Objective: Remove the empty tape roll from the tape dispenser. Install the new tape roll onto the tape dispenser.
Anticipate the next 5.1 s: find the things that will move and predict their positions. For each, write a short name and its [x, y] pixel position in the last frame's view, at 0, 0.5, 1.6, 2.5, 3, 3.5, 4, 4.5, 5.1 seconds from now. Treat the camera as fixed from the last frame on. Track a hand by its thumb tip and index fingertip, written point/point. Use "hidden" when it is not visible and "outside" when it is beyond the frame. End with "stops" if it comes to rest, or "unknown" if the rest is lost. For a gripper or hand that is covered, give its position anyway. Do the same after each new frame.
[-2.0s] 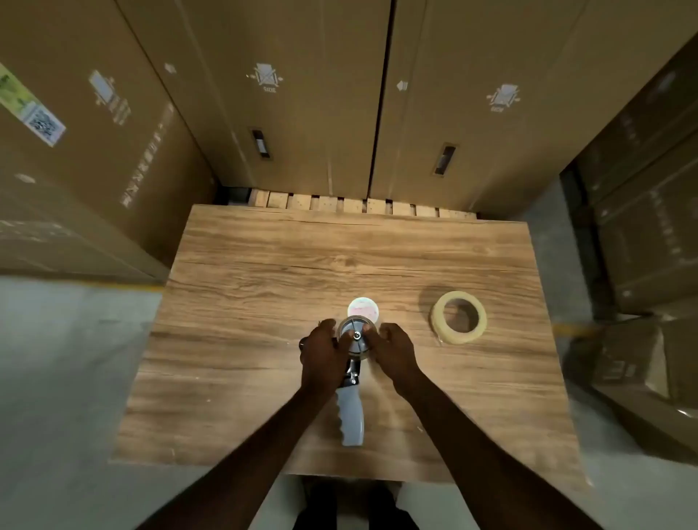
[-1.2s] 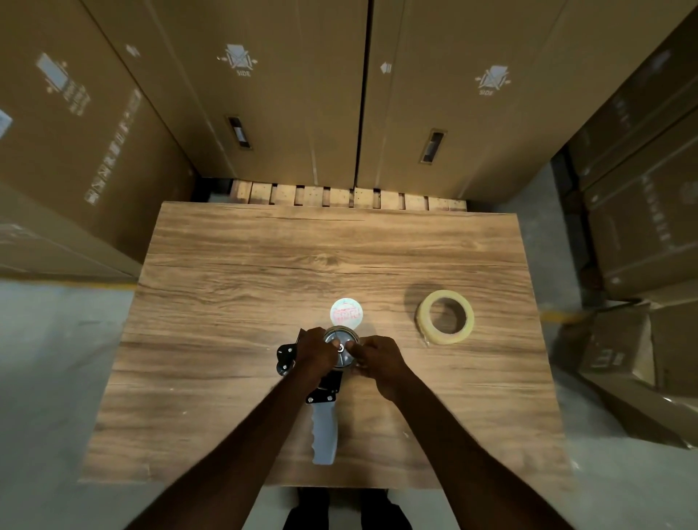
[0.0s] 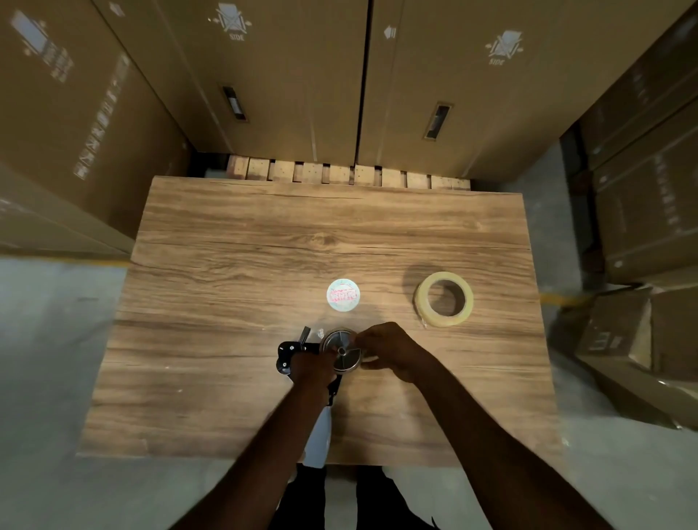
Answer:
tape dispenser with gray handle: [318, 382] [322, 376] [324, 393] [331, 380] [333, 382] [334, 387] [330, 395] [330, 395] [319, 398]
empty cardboard tape core: [341, 350] [351, 350] [350, 351] [508, 313] stops
full roll of clear tape: [444, 299] [444, 299] [444, 299] [444, 299] [444, 299] [441, 300] [415, 320] [373, 326] [347, 343]
left hand: [341, 348]/[330, 355] [340, 341]/[329, 347] [343, 353]/[340, 360] [378, 385]/[369, 383] [394, 378]/[386, 377] [399, 369]/[393, 377] [381, 323]/[404, 350] [337, 356]/[343, 360] [317, 382]/[312, 388]
right hand: [352, 341]/[356, 348] [363, 352]/[366, 351] [350, 350]/[365, 340] [509, 310]/[512, 331] [499, 300]/[514, 295] [453, 314]/[464, 299] [432, 326]/[438, 313] [392, 329]/[394, 313] [361, 336]/[357, 323]

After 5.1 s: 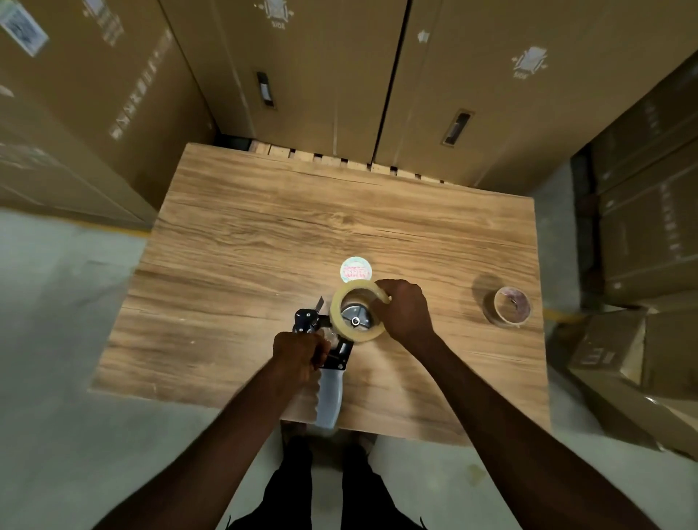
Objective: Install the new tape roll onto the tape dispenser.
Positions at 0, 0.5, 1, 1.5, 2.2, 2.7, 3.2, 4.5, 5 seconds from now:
tape dispenser with gray handle: [330, 352] [329, 354] [327, 355] [327, 353] [308, 352] [299, 354] [302, 350] [293, 334] [319, 324]
full roll of clear tape: [359, 310] [352, 318] [352, 318] [352, 321] [339, 323] [338, 324] [339, 325] [339, 326] [360, 312]
left hand: [325, 345]/[322, 348] [330, 348]/[328, 347] [327, 342]/[324, 335] [315, 327]/[312, 327] [292, 337]/[296, 341] [287, 347]/[294, 356] [290, 351]/[294, 353] [282, 330]/[281, 345] unknown
right hand: [373, 303]/[370, 294] [371, 316]/[372, 313] [342, 360]/[360, 281] [353, 363]/[364, 287] [329, 357]/[330, 329] [301, 351]/[328, 322] [290, 372]/[338, 338] [290, 370]/[287, 348] unknown

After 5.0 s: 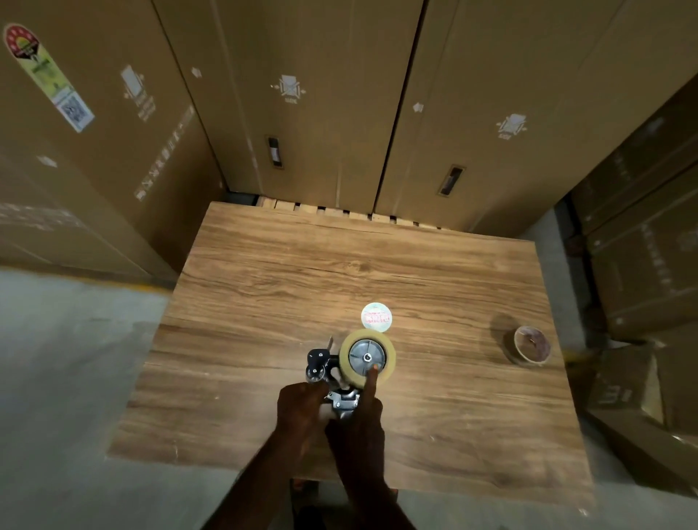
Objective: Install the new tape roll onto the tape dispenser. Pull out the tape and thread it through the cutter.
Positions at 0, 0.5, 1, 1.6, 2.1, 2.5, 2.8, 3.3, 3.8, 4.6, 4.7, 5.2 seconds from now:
tape dispenser with gray handle: [360, 368] [398, 349] [521, 301] [559, 295] [551, 295] [527, 287] [527, 298] [521, 304] [544, 317] [528, 297] [529, 299] [551, 319]
full roll of clear tape: [393, 357] [426, 337] [571, 273] [598, 253] [585, 246] [551, 246] [547, 258] [535, 267] [558, 261] [568, 258] [577, 271] [650, 300]
strip of clear tape: hidden hidden hidden [596, 253] [688, 263] outside outside [622, 220] outside [575, 173] [542, 194] [455, 217]

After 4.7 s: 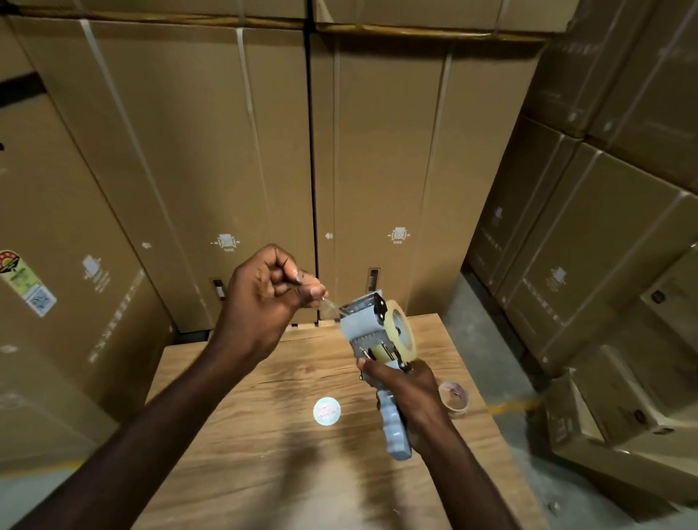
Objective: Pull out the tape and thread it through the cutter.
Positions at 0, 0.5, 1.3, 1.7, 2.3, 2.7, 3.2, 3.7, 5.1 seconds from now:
tape dispenser with gray handle: [377, 355] [397, 364] [395, 465] [402, 507] [407, 496] [403, 497] [405, 496] outside outside
full roll of clear tape: [395, 332] [437, 338] [417, 426] [419, 479] [416, 470] [406, 467] [407, 461] [427, 503] outside
strip of clear tape: [330, 306] [319, 321] [352, 428] [364, 464] [370, 452] [368, 445] [367, 443] [377, 465] [398, 511]
left hand: [314, 289]/[296, 280] [296, 301]/[294, 285] [336, 429]/[332, 408] [350, 465]/[353, 461] [377, 453]/[369, 452] [367, 454]/[367, 452] [364, 442]/[352, 430] [373, 438]/[353, 427] [370, 452]/[360, 441]
right hand: [360, 369]/[373, 370] [368, 397]/[378, 369] [403, 496]/[410, 457] outside/[415, 491] [412, 524]/[425, 477] [412, 526]/[422, 480] [412, 523]/[426, 484] outside/[445, 519] outside

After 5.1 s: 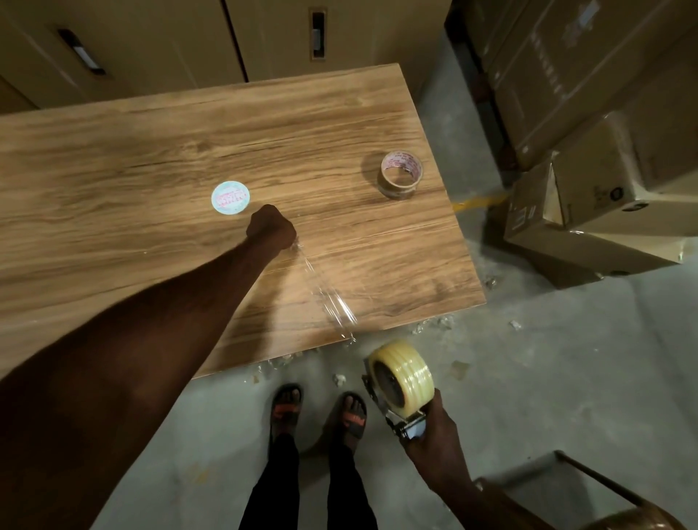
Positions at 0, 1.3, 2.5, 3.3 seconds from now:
tape dispenser with gray handle: [395, 410] [269, 310] [171, 290] [180, 286]
full roll of clear tape: [399, 378] [292, 239] [188, 243] [194, 243]
strip of clear tape: [328, 295] hidden [306, 278] [306, 278]
left hand: [290, 241]/[278, 231] [237, 264]/[244, 273] [157, 257]/[142, 270] [159, 259]/[147, 274]
right hand: [397, 438]/[410, 392] [273, 369]/[263, 308] [152, 325]/[180, 302] [175, 299]/[213, 280]

